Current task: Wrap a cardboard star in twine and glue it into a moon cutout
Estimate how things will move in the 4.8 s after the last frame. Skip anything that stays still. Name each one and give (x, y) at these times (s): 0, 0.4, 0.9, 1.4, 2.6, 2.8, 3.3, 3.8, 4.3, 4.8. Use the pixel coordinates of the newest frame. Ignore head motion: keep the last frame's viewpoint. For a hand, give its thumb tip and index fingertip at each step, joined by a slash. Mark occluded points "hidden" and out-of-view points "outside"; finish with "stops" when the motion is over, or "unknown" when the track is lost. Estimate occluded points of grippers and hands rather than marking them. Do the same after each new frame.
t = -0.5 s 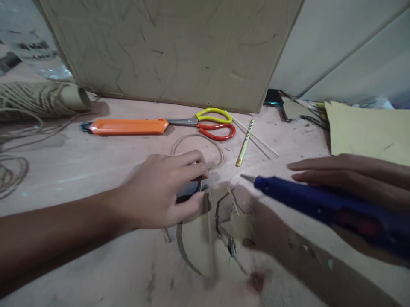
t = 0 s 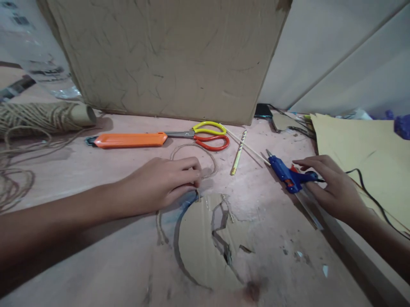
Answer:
left hand: (191, 182)/(193, 193) (193, 175)/(190, 185) (205, 172)/(202, 184) (208, 182)/(208, 193) (204, 184)/(204, 201) (204, 186)/(202, 201) (206, 186)/(207, 201) (207, 187)/(206, 201) (204, 188)/(206, 202) (204, 187)/(206, 201)
right hand: (306, 174)/(292, 166) (271, 179)/(263, 175) (223, 188)/(228, 197) (218, 196)/(223, 207) (220, 205)/(220, 211) (218, 210)/(220, 217) (216, 216)/(222, 222) (220, 214)/(217, 218) (219, 218)/(213, 219) (218, 214)/(212, 219)

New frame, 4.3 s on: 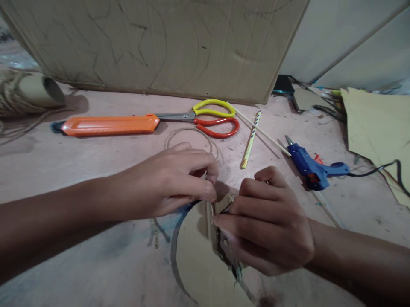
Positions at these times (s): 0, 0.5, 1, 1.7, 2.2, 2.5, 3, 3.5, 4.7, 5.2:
left hand: (207, 188)/(209, 204) (206, 186)/(209, 203) (206, 182)/(205, 198) (204, 181)/(204, 200) (201, 181)/(205, 200) (199, 185)/(204, 203) stops
right hand: (225, 226)/(219, 227) (225, 223)/(217, 226) (228, 226)/(219, 227) (229, 226)/(216, 227) (230, 224)/(216, 226) (227, 226)/(217, 227) (228, 226)/(216, 229) (236, 215)/(218, 216) (229, 210)/(214, 211) (230, 211)/(214, 212)

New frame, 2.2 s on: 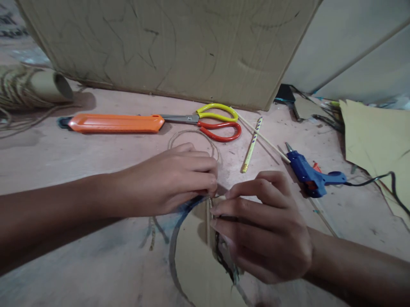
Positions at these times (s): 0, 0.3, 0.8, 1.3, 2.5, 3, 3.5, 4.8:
right hand: (230, 226)/(216, 227) (227, 228)/(216, 229) (228, 228)/(216, 230) (236, 218)/(218, 218) (230, 213)/(214, 213) (230, 214)/(214, 214) (230, 219)/(214, 219) (227, 232)/(215, 231)

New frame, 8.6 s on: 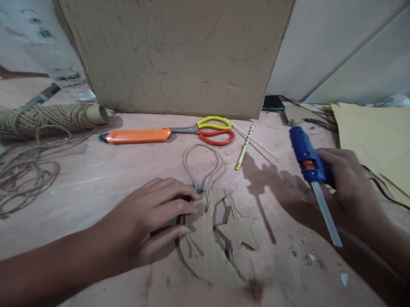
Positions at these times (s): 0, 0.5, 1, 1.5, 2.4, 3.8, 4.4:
blue hot glue gun: (307, 157) (255, 162) (281, 170) (254, 224) (252, 223) (251, 228) (253, 234)
left hand: (188, 223)/(197, 217) (190, 222)/(200, 199) (176, 213)/(196, 205) (182, 229)/(191, 208) (188, 247)/(202, 205) stops
right hand: (307, 177)/(303, 154) (258, 179)/(256, 154) (265, 183)/(267, 187) (242, 238)/(245, 226) (243, 223)/(247, 223) (239, 234)/(250, 229) (242, 238)/(247, 231)

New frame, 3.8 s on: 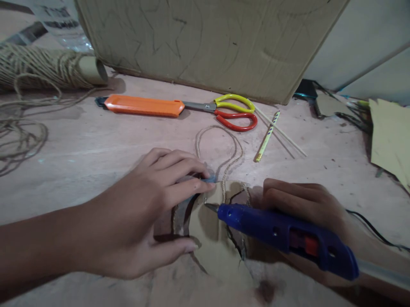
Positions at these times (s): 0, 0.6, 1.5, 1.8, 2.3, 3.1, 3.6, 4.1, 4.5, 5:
blue hot glue gun: (282, 233) (285, 240) (288, 250) (288, 255) (293, 266) (294, 281) (312, 220) (323, 182) (328, 164) (328, 164)
left hand: (196, 241)/(219, 195) (196, 241)/(217, 196) (196, 237)/(216, 195) (195, 233)/(216, 195) (194, 232)/(217, 195) (192, 228)/(217, 197) (191, 223)/(215, 197) (171, 198)/(174, 206) (169, 194)/(174, 203) (178, 195)/(178, 198)
right hand: (257, 233)/(270, 228) (259, 237)/(266, 230) (250, 246)/(271, 240) (264, 263)/(276, 244) (255, 260)/(271, 248) (264, 259)/(276, 262) unknown

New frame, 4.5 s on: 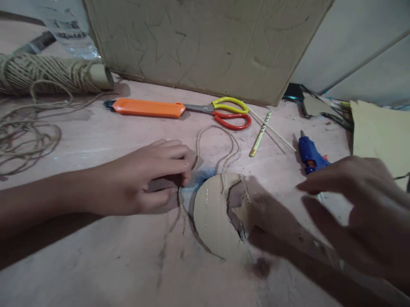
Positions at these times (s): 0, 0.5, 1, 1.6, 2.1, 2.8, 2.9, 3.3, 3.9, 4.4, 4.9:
short piece of twine: (209, 127) (207, 129) (211, 125) (217, 122) (215, 123) (215, 122) (215, 122) (215, 124) stops
left hand: (174, 186)/(179, 192) (182, 186)/(182, 189) (196, 160)/(202, 169) (208, 168)/(228, 171) (218, 176)/(215, 175) (214, 176)/(208, 180) (214, 176)/(208, 180) (210, 172)/(206, 182) stops
right hand: (304, 195)/(305, 194) (173, 234)/(181, 246) (235, 211)/(234, 246) (212, 232)/(231, 227) unknown

